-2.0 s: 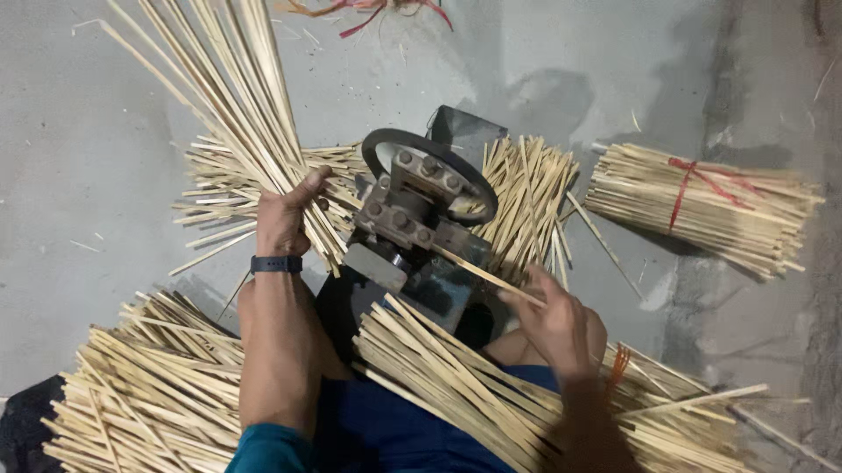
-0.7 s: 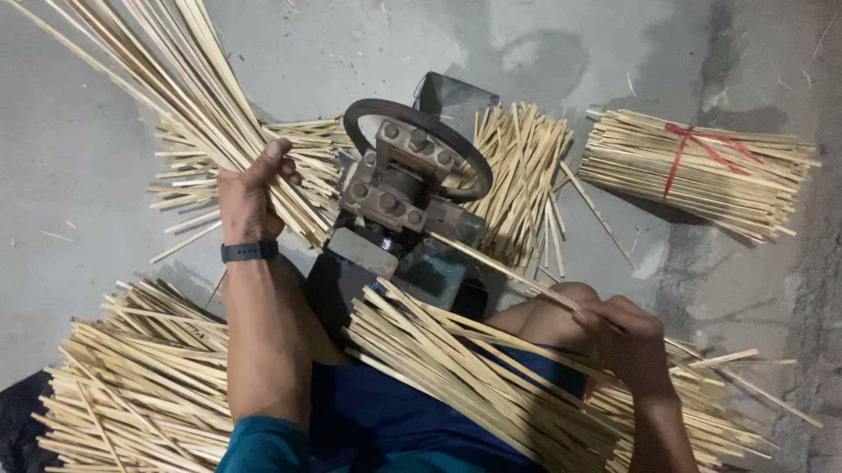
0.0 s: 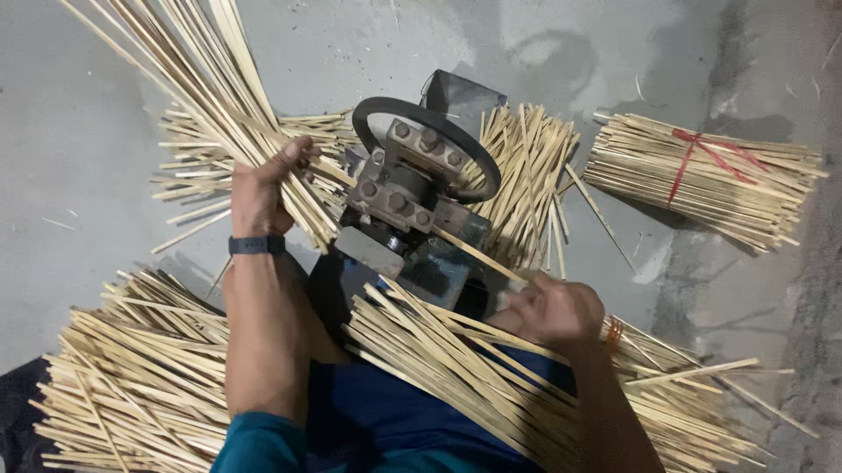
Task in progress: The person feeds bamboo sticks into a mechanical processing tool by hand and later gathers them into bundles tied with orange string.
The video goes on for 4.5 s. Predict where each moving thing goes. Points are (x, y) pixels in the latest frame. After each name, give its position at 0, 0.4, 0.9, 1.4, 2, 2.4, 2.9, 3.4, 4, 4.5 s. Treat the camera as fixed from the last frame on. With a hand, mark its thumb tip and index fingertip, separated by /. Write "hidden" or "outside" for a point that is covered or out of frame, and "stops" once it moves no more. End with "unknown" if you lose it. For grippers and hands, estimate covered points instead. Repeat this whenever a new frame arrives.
fanned bunch of bamboo sticks: (217, 99) (193, 102) (209, 100) (221, 100) (166, 117) (227, 111) (210, 103) (215, 104) (168, 102) (525, 159)
single bamboo stick: (467, 250) (270, 151) hidden hidden hidden hidden hidden hidden hidden hidden
single bamboo stick: hidden (519, 298) (487, 255) (338, 174) hidden hidden hidden hidden hidden hidden
single bamboo stick: hidden hidden hidden hidden (539, 287) (474, 249) (312, 161) hidden hidden hidden
single bamboo stick: hidden hidden hidden hidden hidden hidden (486, 318) (490, 257) hidden hidden
left hand: (300, 144)/(300, 137) (260, 131)/(259, 129) (285, 141)/(276, 134) (297, 149)/(283, 134) (240, 134)/(236, 133) (299, 153)/(283, 144) (286, 136)/(276, 126) (277, 158)/(260, 132) (232, 132)/(238, 118) (539, 299)/(523, 254)
right hand: (515, 302)/(516, 305) (571, 315)/(568, 322) (540, 281)/(534, 279) (510, 290)/(510, 277) (582, 323)/(580, 313) (491, 268)/(501, 243) (527, 340)/(528, 335) (487, 264)/(485, 246) (487, 339)/(495, 315) (453, 367)/(468, 277)

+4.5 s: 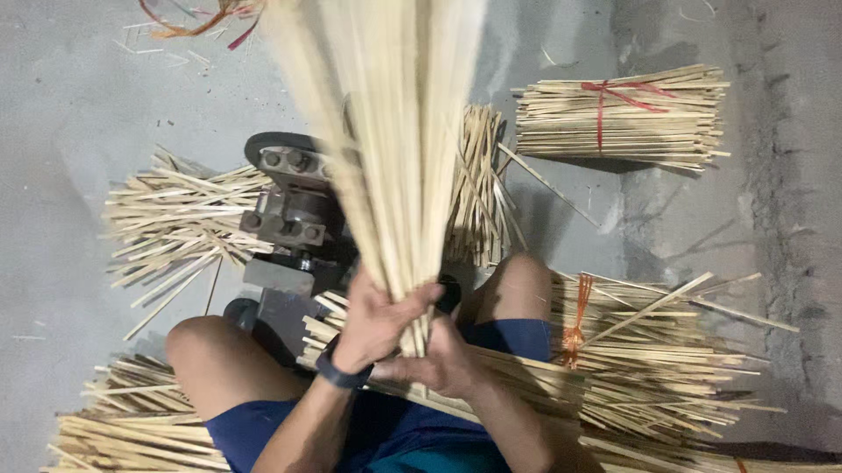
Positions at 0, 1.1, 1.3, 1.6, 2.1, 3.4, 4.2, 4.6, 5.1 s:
flat bundle of bamboo sticks: (454, 374) (441, 362) (444, 352) (442, 334) (445, 345) (432, 347) stops
fanned bunch of bamboo sticks: hidden hidden hidden hidden hidden hidden (129, 207) (150, 201) (104, 215)
single bamboo stick: hidden hidden hidden hidden hidden hidden (437, 259) (245, 223) hidden
left hand: (439, 288)/(422, 250) (418, 370)/(423, 324) (418, 356)/(420, 320) (408, 343)/(418, 303) (361, 370)/(357, 354) (185, 204)/(201, 206) (143, 209)/(168, 201) (179, 202)/(198, 204) (123, 221)/(150, 206)
right hand: (377, 373)/(382, 285) (445, 420)/(431, 317) (450, 392)/(439, 329) (440, 355)/(446, 308) (471, 332)/(473, 322) (435, 264)/(436, 264) (478, 265)/(473, 262) (456, 300)/(457, 297) (492, 272)/(491, 269)

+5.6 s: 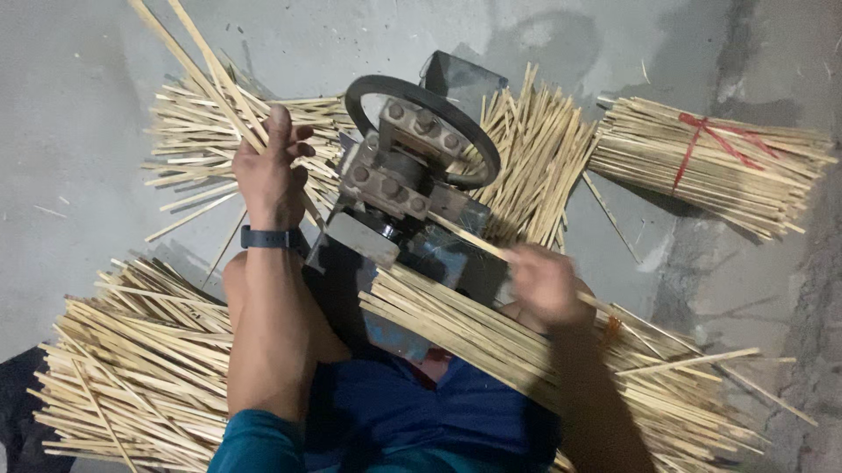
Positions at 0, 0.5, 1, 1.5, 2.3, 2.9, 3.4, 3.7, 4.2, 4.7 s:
fanned bunch of bamboo sticks: (237, 112) (232, 107) (237, 104) (202, 108) (247, 110) (234, 107) (243, 99) (202, 101) (239, 109) (170, 114)
single bamboo stick: (500, 252) (485, 240) (283, 130) hidden hidden hidden hidden hidden hidden hidden
single bamboo stick: hidden hidden hidden (512, 271) (280, 129) hidden hidden hidden hidden hidden
single bamboo stick: hidden hidden hidden hidden (483, 294) (501, 255) (311, 146) hidden hidden hidden
single bamboo stick: hidden hidden hidden hidden hidden hidden hidden (512, 271) (460, 234) hidden
left hand: (276, 108)/(285, 125) (270, 113)/(281, 128) (255, 111)/(277, 114) (233, 113)/(257, 119) (268, 113)/(286, 120) (289, 119)/(286, 122) (284, 116)/(294, 123) (237, 113)/(257, 119) (287, 119)/(294, 132) (222, 114)/(249, 124)
right hand: (503, 273)/(497, 253) (469, 237)/(471, 239) (520, 312)/(522, 309) (558, 293)/(562, 283) (519, 310)/(524, 308) (543, 279)/(539, 275) (509, 310)/(508, 304) (571, 299)/(565, 298) (510, 293)/(509, 283) (546, 285)/(548, 276)

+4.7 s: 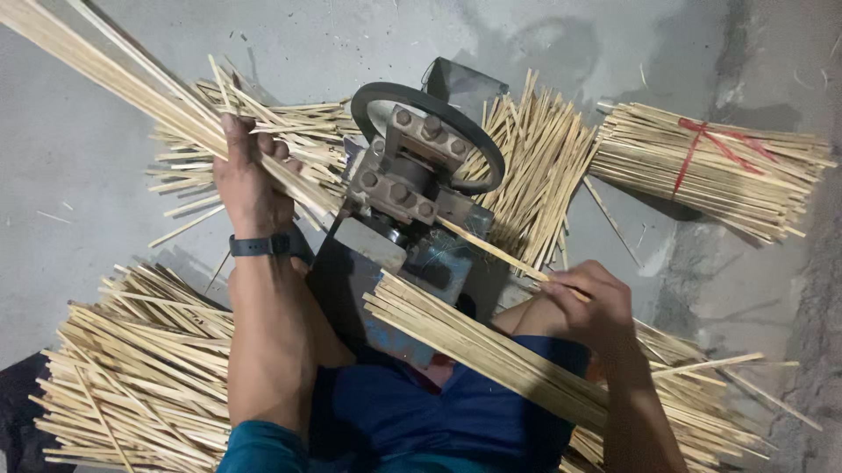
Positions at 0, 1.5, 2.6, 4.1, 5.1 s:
fanned bunch of bamboo sticks: (178, 116) (181, 116) (234, 112) stops
left hand: (229, 116)/(254, 126) (217, 114)/(244, 122) (285, 122)/(290, 134) (285, 116)/(292, 131) (289, 120)/(296, 140)
right hand: (547, 287)/(548, 279) (544, 306)/(541, 301) (511, 280)/(509, 265) (510, 340)/(505, 329) (510, 297)/(515, 282)

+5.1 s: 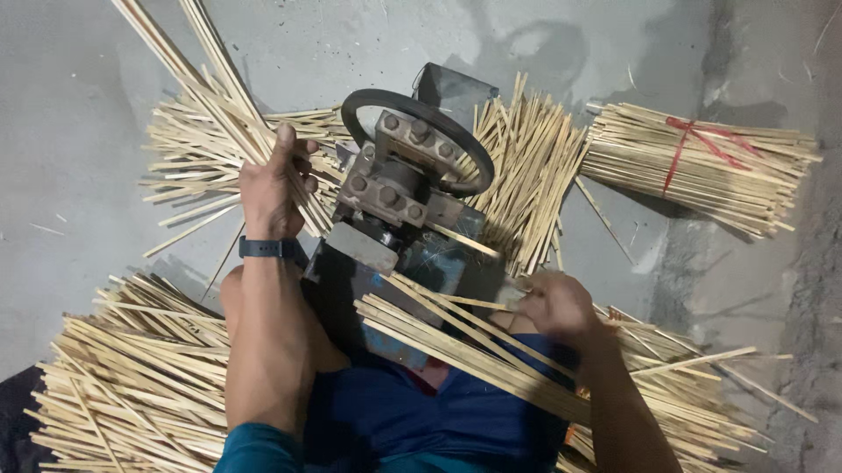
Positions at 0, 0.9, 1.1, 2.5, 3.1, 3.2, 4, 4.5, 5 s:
fanned bunch of bamboo sticks: (237, 116) (211, 118) (218, 117) (228, 111) (223, 109) (225, 105) (176, 122) (232, 117) (248, 111)
single bamboo stick: hidden (517, 263) (492, 256) hidden hidden hidden hidden hidden hidden
single bamboo stick: hidden hidden hidden (491, 254) (512, 252) (496, 242) hidden hidden hidden
single bamboo stick: hidden hidden hidden hidden hidden hidden (482, 312) (514, 258) (268, 126)
left hand: (287, 123)/(295, 142) (268, 126)/(265, 136) (274, 128)/(268, 132) (283, 121)/(279, 124) (281, 123)/(274, 124) (283, 127)/(274, 126) (223, 121)/(241, 129) (281, 133)/(276, 133) (299, 123)/(297, 126)
right hand: (510, 295)/(515, 280) (562, 281)/(557, 278) (519, 273)/(511, 265) (515, 274)/(514, 262) (526, 278)/(519, 263) (486, 244)/(477, 227) (522, 337)/(518, 335) (557, 287)/(560, 280) (488, 339)/(486, 332)

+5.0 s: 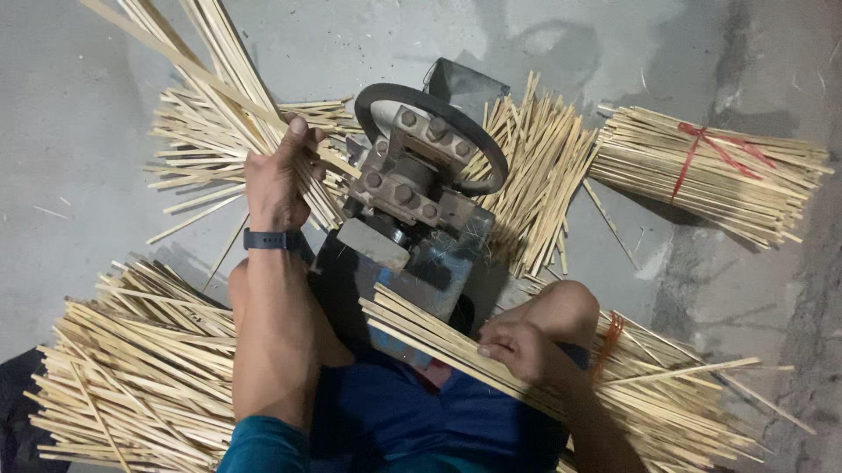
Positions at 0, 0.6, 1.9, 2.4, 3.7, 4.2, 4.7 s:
flat bundle of bamboo sticks: (480, 355) (480, 355) (480, 355) (480, 355) (475, 312) (484, 318) hidden
fanned bunch of bamboo sticks: (250, 105) (181, 104) (219, 101) (230, 109) (181, 113) (223, 101) (210, 107)
single bamboo stick: hidden hidden (488, 251) (303, 145) hidden hidden hidden
single bamboo stick: hidden hidden (516, 320) (511, 294) hidden hidden hidden
single bamboo stick: hidden hidden hidden hidden (481, 307) (500, 254) (282, 140)
single bamboo stick: hidden hidden hidden hidden hidden (480, 310) (506, 287)
left hand: (301, 119)/(299, 122) (239, 108)/(243, 111) (281, 121)/(273, 115) (290, 122)/(287, 118) (241, 113)/(241, 102) (293, 131)/(283, 125) (267, 120)/(268, 118)
right hand: (486, 340)/(485, 333) (560, 297)/(556, 295) (535, 272)/(531, 272) (525, 339)/(519, 330) (511, 323)/(510, 314) (496, 268)/(498, 244) (565, 314)/(560, 320)

